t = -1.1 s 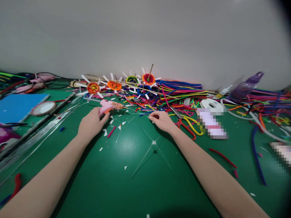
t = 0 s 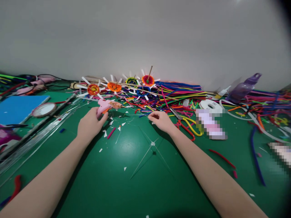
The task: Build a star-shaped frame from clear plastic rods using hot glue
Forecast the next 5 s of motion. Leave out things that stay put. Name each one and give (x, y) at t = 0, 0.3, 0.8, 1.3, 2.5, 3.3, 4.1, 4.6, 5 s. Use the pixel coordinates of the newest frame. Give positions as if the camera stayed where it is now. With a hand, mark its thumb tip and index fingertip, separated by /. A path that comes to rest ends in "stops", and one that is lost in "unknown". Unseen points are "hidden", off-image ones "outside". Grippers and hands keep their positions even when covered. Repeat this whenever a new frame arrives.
pink hot glue gun: (105, 105) (105, 106) (104, 105) (102, 106) (96, 108) (97, 111) stops
clear plastic rod: (137, 112) (136, 113) (136, 113) (137, 114) (165, 143) (166, 146) stops
left hand: (107, 113)/(102, 111) (108, 113)/(102, 111) (107, 113)/(101, 110) (106, 113)/(99, 112) (101, 115)/(92, 115) (121, 140)/(117, 134) (148, 151)/(146, 151) (147, 150)/(146, 153) (148, 150)/(146, 155)
right hand: (149, 117)/(148, 120) (149, 119)/(148, 121) (149, 119)/(148, 121) (149, 119)/(148, 120) (179, 145)/(177, 147) (182, 151)/(179, 152) (180, 151)/(178, 152) stops

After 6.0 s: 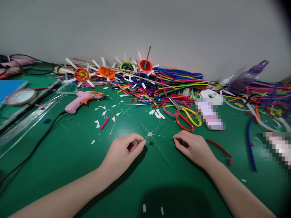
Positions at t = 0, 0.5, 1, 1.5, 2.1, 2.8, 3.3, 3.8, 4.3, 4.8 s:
left hand: (144, 142)/(143, 147) (144, 143)/(143, 146) (145, 133)/(144, 138) (150, 136)/(148, 141) (149, 137)/(148, 141) (149, 137)/(148, 142) (149, 137)/(148, 142) (149, 137)/(148, 141) (149, 137)/(148, 142) (142, 131)/(145, 139)
right hand: (177, 141)/(174, 140) (178, 139)/(176, 133) (178, 129)/(175, 126) (164, 138)/(162, 136) (164, 138)/(161, 137) (164, 139)/(160, 138) (164, 138)/(160, 138) (163, 138)/(161, 138) (163, 138)/(161, 137) (172, 132)/(167, 131)

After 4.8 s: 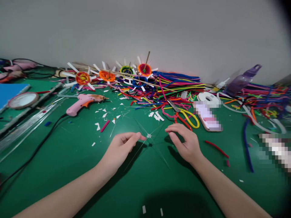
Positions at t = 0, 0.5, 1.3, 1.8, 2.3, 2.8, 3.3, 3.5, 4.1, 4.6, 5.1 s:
pink hot glue gun: (84, 101) (84, 101) (84, 101) (84, 101) (84, 101) (83, 100) (84, 97) (93, 96) (100, 98) stops
clear plastic rod: hidden (139, 106) (136, 106) (134, 104) (130, 96) (132, 104) stops
left hand: (141, 133)/(144, 140) (133, 131)/(129, 144) (132, 136)/(126, 146) (132, 137)/(126, 146) (120, 127)/(120, 131) (83, 106)/(68, 102) (80, 103)/(75, 101) (89, 103)/(85, 101) (101, 106)/(95, 107) stops
right hand: (171, 134)/(166, 132) (190, 115)/(187, 113) (141, 108)/(142, 106) (141, 100)/(141, 102) (142, 92)/(143, 92) (147, 104)/(146, 103) (146, 112)/(144, 112) (146, 111)/(144, 112) (146, 114)/(144, 114) stops

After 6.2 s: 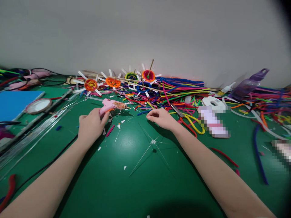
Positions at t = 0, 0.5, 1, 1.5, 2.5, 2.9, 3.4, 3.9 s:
pink hot glue gun: (108, 105) (108, 105) (108, 105) (108, 105) (109, 106) (109, 106) (101, 104) (96, 106)
clear plastic rod: (137, 112) (137, 112) (137, 112) (137, 112) (137, 113) (137, 112) (144, 113) (157, 124)
left hand: (109, 114)/(104, 115) (108, 113)/(104, 116) (109, 113)/(104, 116) (109, 114)/(104, 116) (109, 114)/(104, 115) (109, 114)/(104, 116) (104, 112)/(95, 110) (101, 111)/(87, 109)
right hand: (148, 118)/(147, 119) (148, 119)/(147, 120) (149, 119)/(147, 120) (149, 119)/(147, 120) (149, 119)/(147, 120) (149, 119)/(147, 120) (152, 109)/(151, 109) (164, 110)/(163, 110)

